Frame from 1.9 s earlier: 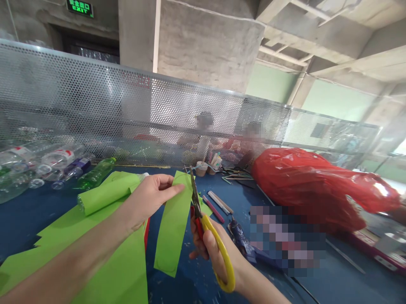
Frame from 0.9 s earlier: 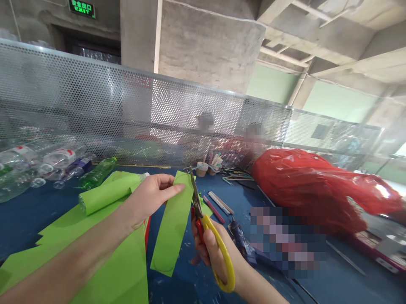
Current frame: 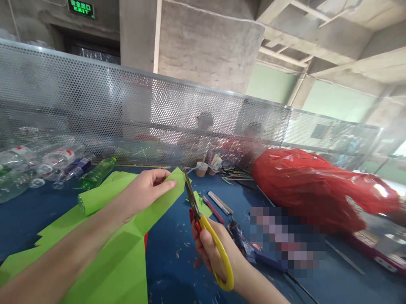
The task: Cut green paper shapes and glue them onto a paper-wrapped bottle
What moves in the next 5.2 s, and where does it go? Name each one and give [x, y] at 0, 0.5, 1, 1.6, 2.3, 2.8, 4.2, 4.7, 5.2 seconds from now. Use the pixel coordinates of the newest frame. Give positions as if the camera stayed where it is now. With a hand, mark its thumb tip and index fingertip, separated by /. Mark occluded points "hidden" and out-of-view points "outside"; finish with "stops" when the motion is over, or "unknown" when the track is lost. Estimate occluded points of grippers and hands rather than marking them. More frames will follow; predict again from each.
green paper strip: [156, 205] [150, 194] [146, 192] [152, 198] [147, 196] [142, 200] [156, 177] stops
left hand: [180, 183]/[182, 186] [175, 180]/[174, 178] [172, 179]/[170, 180] [178, 183]/[173, 186] [170, 185]/[167, 189] [165, 186]/[155, 190] [180, 179]/[179, 190] [181, 182]/[181, 191] [181, 182]/[180, 194]
right hand: [199, 229]/[194, 239] [194, 227]/[194, 241] [195, 236]/[192, 246] [198, 236]/[190, 240] [196, 237]/[193, 248] [188, 227]/[195, 245] [198, 229]/[192, 240] [200, 227]/[196, 238] [203, 229]/[195, 237]

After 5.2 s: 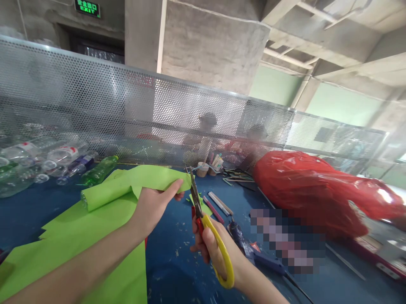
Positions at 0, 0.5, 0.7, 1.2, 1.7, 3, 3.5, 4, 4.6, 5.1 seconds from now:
yellow and red scissors: [204, 222] [204, 224] [204, 224] [203, 224] [201, 223] [219, 202] [215, 203] [204, 219] stops
green paper strip: [159, 177] [158, 173] [158, 172] [158, 170] [159, 170] [172, 201] [177, 248] [179, 222] [182, 225] [187, 222]
left hand: [182, 181]/[181, 193] [180, 176]/[180, 184] [179, 176]/[179, 183] [177, 175]/[179, 181] [177, 175]/[179, 178] [139, 153]/[172, 169] [200, 213]/[200, 220] [189, 186]/[193, 191] stops
right hand: [203, 227]/[194, 235] [202, 230]/[194, 237] [202, 230]/[197, 239] [197, 229]/[197, 240] [193, 229]/[197, 241] [204, 207]/[207, 206] [208, 202]/[201, 215] [199, 223]/[194, 234] [195, 227]/[191, 232] [198, 223]/[193, 230]

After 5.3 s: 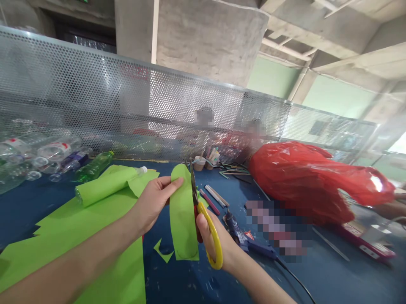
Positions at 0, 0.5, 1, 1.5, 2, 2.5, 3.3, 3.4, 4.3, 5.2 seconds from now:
yellow and red scissors: [200, 211] [202, 206] [216, 193] [220, 195] [200, 212] stops
green paper strip: [183, 214] [183, 216] [176, 190] [180, 206] [170, 209] [172, 202] [167, 209] [166, 213] [180, 221] [181, 218]
left hand: [187, 179]/[190, 183] [184, 177]/[187, 181] [162, 170]/[158, 157] [189, 196]/[187, 198] [184, 179]/[182, 176] [186, 183]/[185, 176] [188, 187]/[184, 189] [189, 187]/[184, 190] [189, 185]/[190, 187] [189, 184]/[189, 187]
right hand: [195, 214]/[192, 223] [193, 207]/[194, 218] [192, 204]/[203, 200] [204, 196]/[205, 197] [196, 213]/[188, 221] [195, 213]/[190, 222] [192, 217]/[190, 227] [192, 215]/[191, 226] [196, 208]/[195, 227] [197, 207]/[195, 227]

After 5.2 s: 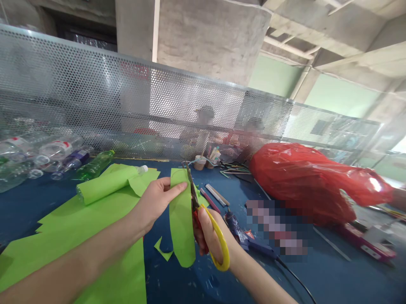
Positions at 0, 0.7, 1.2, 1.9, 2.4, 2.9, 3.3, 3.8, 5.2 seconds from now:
yellow and red scissors: [201, 213] [202, 211] [203, 210] [197, 212] [194, 219] stops
green paper strip: [182, 217] [170, 209] [164, 199] [150, 184] [146, 186] [149, 193] [149, 193] [149, 193] [145, 193]
left hand: [190, 183]/[190, 186] [187, 180]/[187, 184] [184, 177]/[183, 186] [171, 176]/[171, 176] [169, 178]/[169, 183] [175, 183]/[173, 189] [176, 183]/[173, 189] [176, 183]/[174, 190] [173, 185]/[168, 191]
right hand: [197, 206]/[196, 226] [195, 203]/[196, 224] [197, 203]/[197, 224] [187, 209]/[196, 228] [190, 222]/[190, 237] [192, 225]/[189, 233] [191, 222]/[188, 231] [192, 221]/[189, 231] [191, 219]/[194, 234]

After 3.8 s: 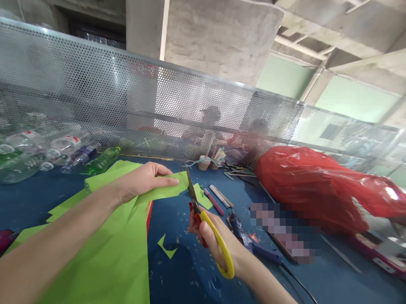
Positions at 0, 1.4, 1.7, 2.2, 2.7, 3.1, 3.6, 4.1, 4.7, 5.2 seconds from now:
green paper strip: [155, 191] [152, 190] [149, 192] [148, 191] [161, 189] [162, 177] [160, 169] stops
left hand: [183, 182]/[180, 188] [179, 184]/[174, 190] [173, 186]/[170, 191] [170, 186]/[169, 187] [191, 220]/[177, 231] [181, 173]/[184, 190] [182, 174]/[182, 187] [184, 178]/[181, 188] stops
right hand: [199, 221]/[194, 231] [198, 219]/[199, 234] [194, 222]/[199, 238] [192, 221]/[199, 238] [192, 205]/[198, 226] [201, 203]/[199, 224] [198, 214]/[194, 227] [199, 212]/[196, 225] [199, 212]/[197, 226] [200, 209]/[199, 226]

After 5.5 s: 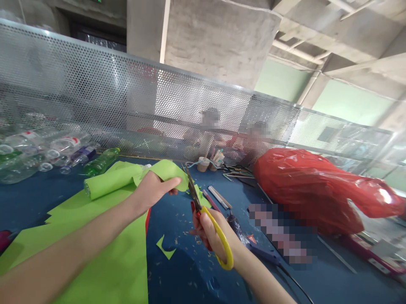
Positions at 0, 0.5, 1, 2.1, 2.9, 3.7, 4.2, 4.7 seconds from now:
yellow and red scissors: [202, 215] [202, 215] [202, 214] [215, 200] [195, 222] [201, 201] [201, 210] [203, 211]
green paper strip: [162, 169] [162, 169] [162, 169] [175, 182] [166, 199] [175, 202] [183, 214] [185, 212]
left hand: [182, 178]/[178, 186] [180, 178]/[177, 187] [181, 177]/[175, 187] [168, 169]/[173, 159] [173, 178]/[174, 182] [183, 179]/[186, 182] [187, 177]/[191, 182] [189, 179]/[192, 186]
right hand: [199, 211]/[199, 226] [196, 213]/[198, 228] [196, 213]/[198, 228] [196, 204]/[207, 202] [196, 227]/[200, 222] [197, 202]/[195, 208] [194, 217]/[188, 219] [196, 213]/[191, 221]

